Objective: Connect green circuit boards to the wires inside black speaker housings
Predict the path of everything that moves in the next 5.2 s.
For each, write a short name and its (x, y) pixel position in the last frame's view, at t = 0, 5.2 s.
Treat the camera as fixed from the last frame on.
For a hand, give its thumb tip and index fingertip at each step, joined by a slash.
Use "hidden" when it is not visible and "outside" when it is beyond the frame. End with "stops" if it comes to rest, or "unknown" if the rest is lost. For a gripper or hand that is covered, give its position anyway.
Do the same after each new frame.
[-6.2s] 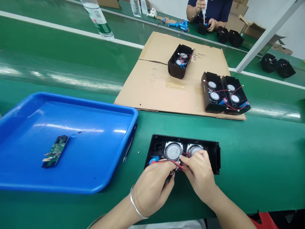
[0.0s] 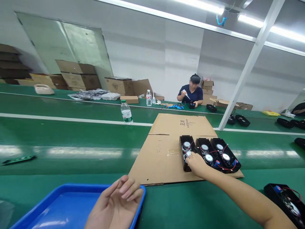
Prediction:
left hand: (123, 182)/(114, 188) (101, 216)/(113, 195)
right hand: (187, 165)/(188, 163) (235, 221)/(232, 217)

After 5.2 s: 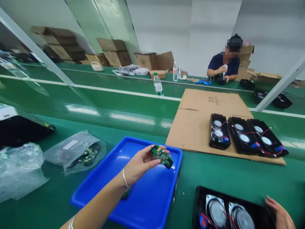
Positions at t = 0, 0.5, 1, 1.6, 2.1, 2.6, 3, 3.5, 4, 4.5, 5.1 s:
black speaker housing: (234, 211) (237, 222) (237, 222) (237, 222) (237, 222) (237, 222) (237, 222) (237, 222) (237, 222) (237, 222) (233, 219)
green circuit board: (162, 156) (184, 222) (189, 228) outside (195, 228) outside outside outside outside outside outside
left hand: (162, 160)/(164, 148) outside/(183, 208) outside/(188, 220) outside/(197, 210) outside/(194, 212) outside outside/(198, 224) outside outside/(231, 223) outside/(234, 228) outside/(226, 226)
right hand: (271, 199)/(265, 194) outside outside (205, 227)/outside outside outside outside outside outside outside outside/(223, 215)

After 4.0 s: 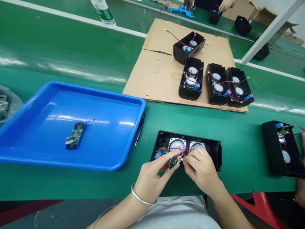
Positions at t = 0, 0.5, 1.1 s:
green circuit board: (174, 161) (173, 164) (165, 163)
left hand: (176, 164)/(181, 153) (171, 163)/(183, 157) (166, 164)/(175, 156)
right hand: (184, 159)/(183, 166) (182, 159)/(179, 160) (176, 158)/(176, 149)

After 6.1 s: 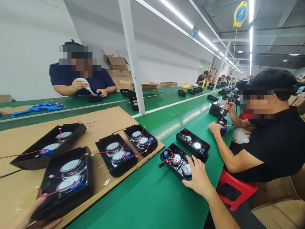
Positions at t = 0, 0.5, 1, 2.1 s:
black speaker housing: (179, 163) (181, 154) (182, 157) (182, 157)
right hand: (184, 182)/(186, 158) (183, 163)/(187, 149) outside/(144, 205) (207, 117)/(201, 119)

